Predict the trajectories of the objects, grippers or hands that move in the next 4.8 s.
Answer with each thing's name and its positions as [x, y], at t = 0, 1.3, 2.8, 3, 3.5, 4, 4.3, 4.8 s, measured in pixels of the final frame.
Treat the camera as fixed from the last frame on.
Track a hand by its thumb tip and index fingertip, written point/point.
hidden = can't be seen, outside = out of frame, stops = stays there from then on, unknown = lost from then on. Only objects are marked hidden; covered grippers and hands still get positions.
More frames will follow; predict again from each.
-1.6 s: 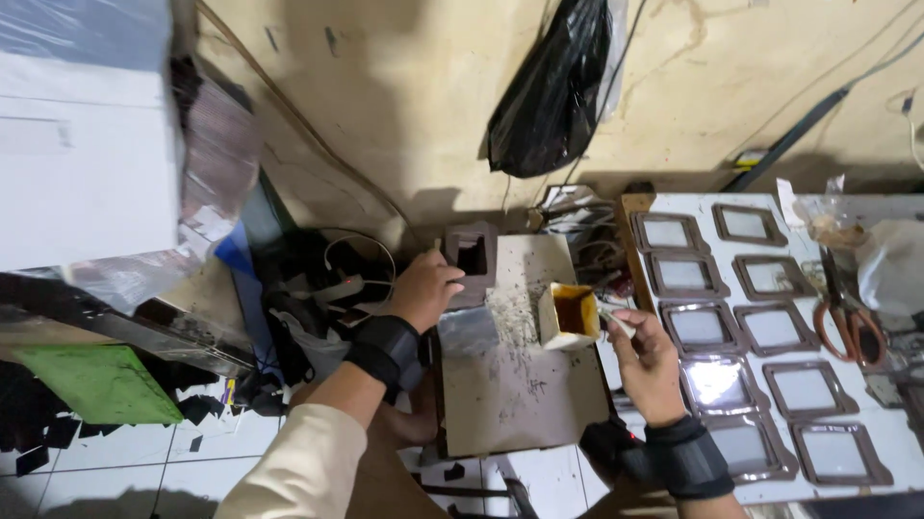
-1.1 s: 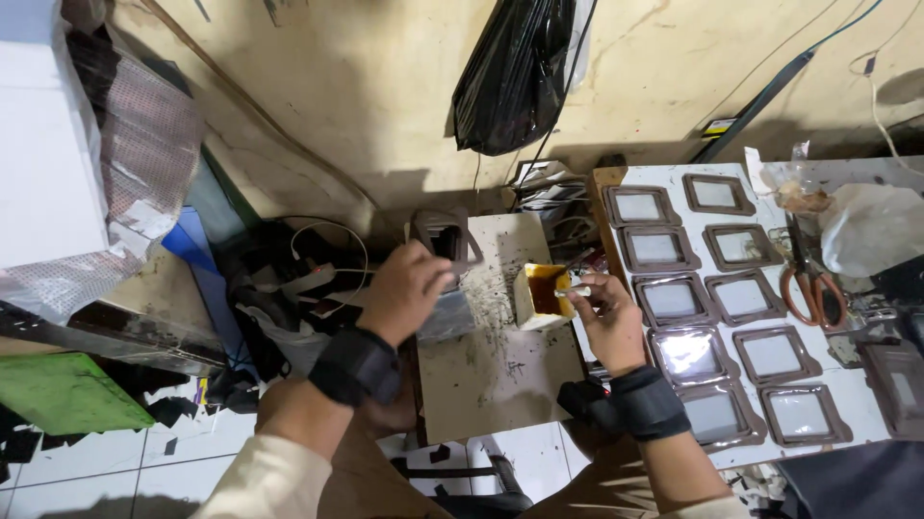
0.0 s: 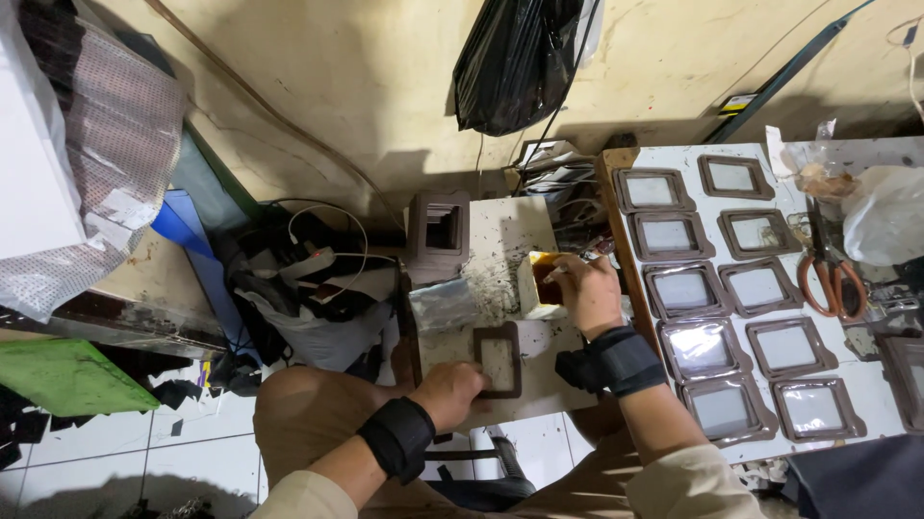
small white glue applicator: [554, 274] [497, 330] [493, 340] [495, 355] [488, 381] [538, 358] [556, 350] [580, 318]
left hand: [459, 393]/[467, 398] [469, 358]/[473, 328] [475, 359]/[476, 330] [476, 354]/[477, 327] [476, 359]/[475, 323] [478, 369]/[484, 323] [476, 376]/[485, 332] [482, 394]/[490, 352]
right hand: [560, 277]/[558, 263] [502, 334]/[502, 322] [495, 349]/[492, 338] [496, 359]/[492, 351] [493, 388]/[488, 380] [542, 357]/[544, 348] [563, 351]/[564, 342] [590, 319]/[592, 311]

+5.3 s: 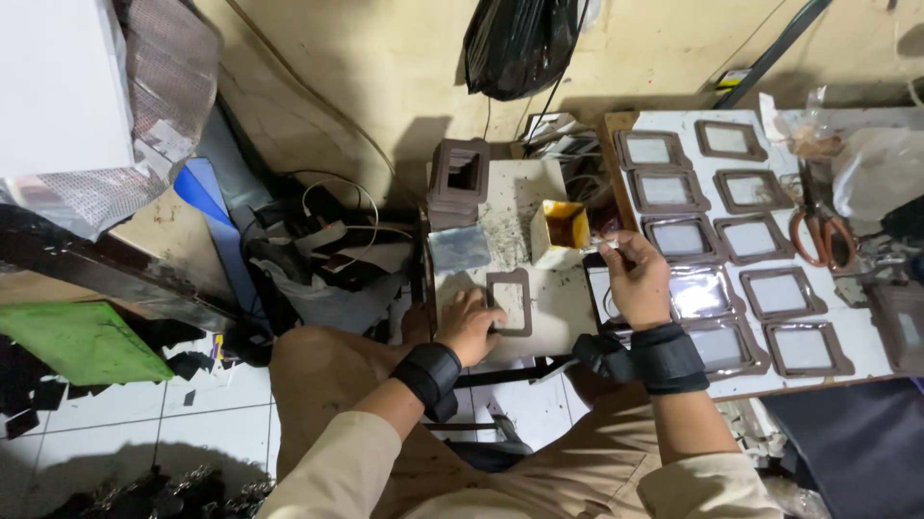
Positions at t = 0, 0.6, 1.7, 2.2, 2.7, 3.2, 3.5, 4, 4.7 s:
small white glue applicator: [596, 248] [573, 232] [535, 271] [487, 288] [482, 292] [484, 297] [488, 304] [488, 317] [578, 228]
left hand: [498, 337]/[502, 325] [467, 316]/[476, 322] [476, 319]/[473, 293] [475, 317]/[474, 293] [477, 319]/[476, 295] [471, 323]/[472, 293] [472, 327]/[472, 292] [474, 327]/[471, 291] [480, 330]/[485, 327]
right hand: [604, 252]/[606, 242] [582, 232]/[581, 224] [546, 265]/[537, 253] [489, 291]/[488, 280] [486, 291]/[485, 282] [486, 303]/[483, 295] [488, 310]/[486, 302] [490, 323]/[485, 317] [585, 231]/[585, 219]

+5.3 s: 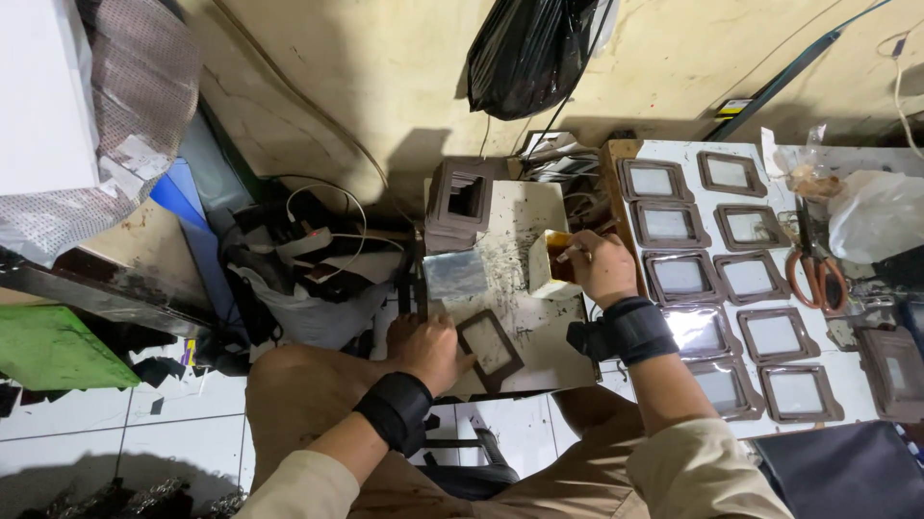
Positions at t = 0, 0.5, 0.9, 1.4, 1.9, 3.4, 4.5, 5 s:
brown rectangular leather frame: [488, 349] [488, 352] [489, 344] [489, 345] [491, 345] [487, 333] [480, 332] [491, 349]
small white glue applicator: [564, 255] [575, 260] [520, 307] [479, 312] [478, 311] [478, 353] [567, 258] [566, 256]
left hand: [478, 358]/[449, 334] [465, 341]/[460, 315] [465, 343]/[460, 311] [465, 341]/[462, 309] [469, 344]/[464, 309] [476, 375]/[459, 301] [455, 362]/[447, 339] [446, 345]/[457, 331]
right hand: [574, 257]/[575, 247] [582, 257]/[583, 248] [532, 305]/[525, 292] [485, 312]/[484, 300] [482, 312]/[481, 300] [486, 355]/[480, 349] [575, 258]/[576, 248] [572, 258]/[575, 248]

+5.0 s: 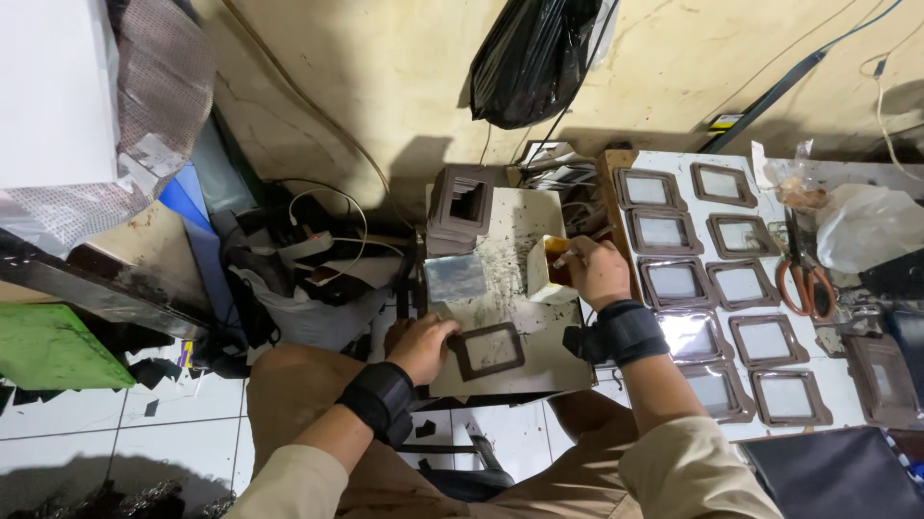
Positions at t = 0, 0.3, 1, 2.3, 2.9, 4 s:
small white glue applicator: [563, 259] [567, 265] [485, 323] [473, 331] [476, 350] [568, 316]
left hand: [444, 345]/[455, 331] [446, 345]/[451, 330] [447, 333]/[451, 322] [453, 335]/[452, 322] [457, 337]/[451, 320] [491, 315]/[500, 307]
right hand: [569, 261]/[572, 252] [576, 263]/[578, 252] [493, 320]/[488, 311] [479, 335]/[475, 328] [476, 354]/[473, 348] [576, 319]/[579, 310]

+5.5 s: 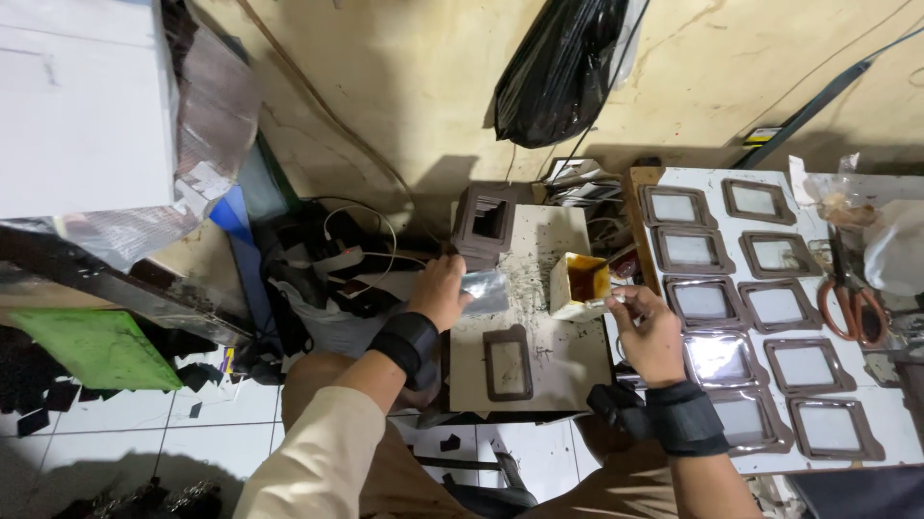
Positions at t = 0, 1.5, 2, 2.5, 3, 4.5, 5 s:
small white glue applicator: [601, 301] [575, 270] [567, 270] [557, 270] [553, 273] [541, 279] [542, 279]
clear plastic sheet: [484, 290] [478, 300] [515, 311] [519, 311] [517, 313] [512, 316] [511, 318]
left hand: [470, 300]/[459, 273] [494, 321]/[479, 285] [529, 321]/[510, 298] [532, 325]/[513, 301] [530, 325]/[512, 304] [525, 331]/[510, 308] [525, 332]/[510, 308]
right hand: [609, 307]/[613, 298] [544, 330]/[566, 283] [552, 328]/[569, 281] [544, 332]/[561, 281] [541, 332]/[557, 283] [532, 337]/[544, 291] [532, 336]/[544, 289]

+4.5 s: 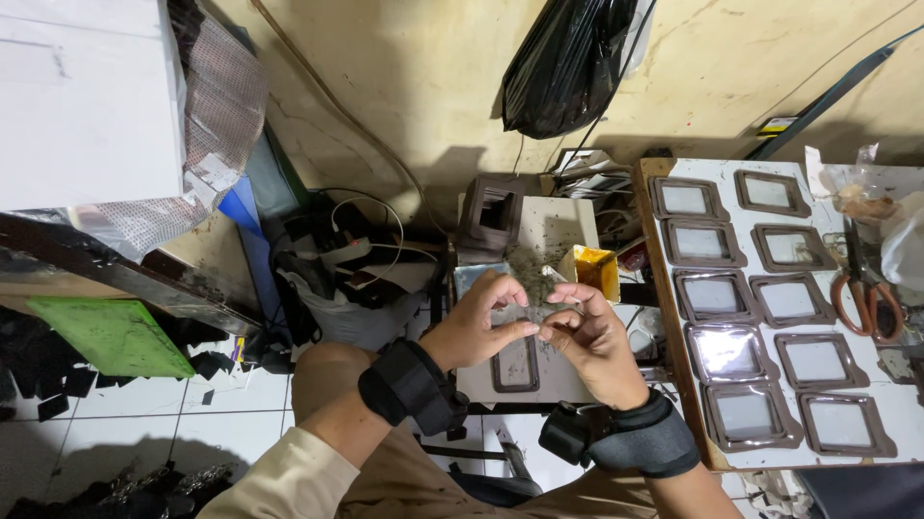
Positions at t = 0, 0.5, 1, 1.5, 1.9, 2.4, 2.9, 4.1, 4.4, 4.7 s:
small white glue applicator: [553, 275] [554, 275] [552, 275] [551, 277] [557, 270] [560, 269] [553, 266] [612, 248] [581, 253] [631, 267]
clear plastic sheet: [523, 313] [522, 314] [522, 314] [525, 314] [526, 315] [527, 311] [527, 316] [569, 295] [546, 300] [527, 328]
left hand: [536, 328]/[521, 304] [536, 329]/[521, 305] [535, 332]/[521, 305] [534, 331]/[519, 307] [545, 337]/[527, 310] [536, 324]/[523, 312] [527, 317]/[519, 314] [517, 314]/[488, 272] [530, 317]/[530, 276] [518, 325]/[522, 316]
right hand: [543, 334]/[556, 287] [543, 333]/[556, 285] [542, 335]/[555, 285] [543, 334]/[555, 286] [543, 330]/[558, 281] [540, 324]/[557, 278] [537, 325]/[550, 279] [586, 307]/[607, 256] [557, 312]/[577, 260] [637, 275]/[634, 263]

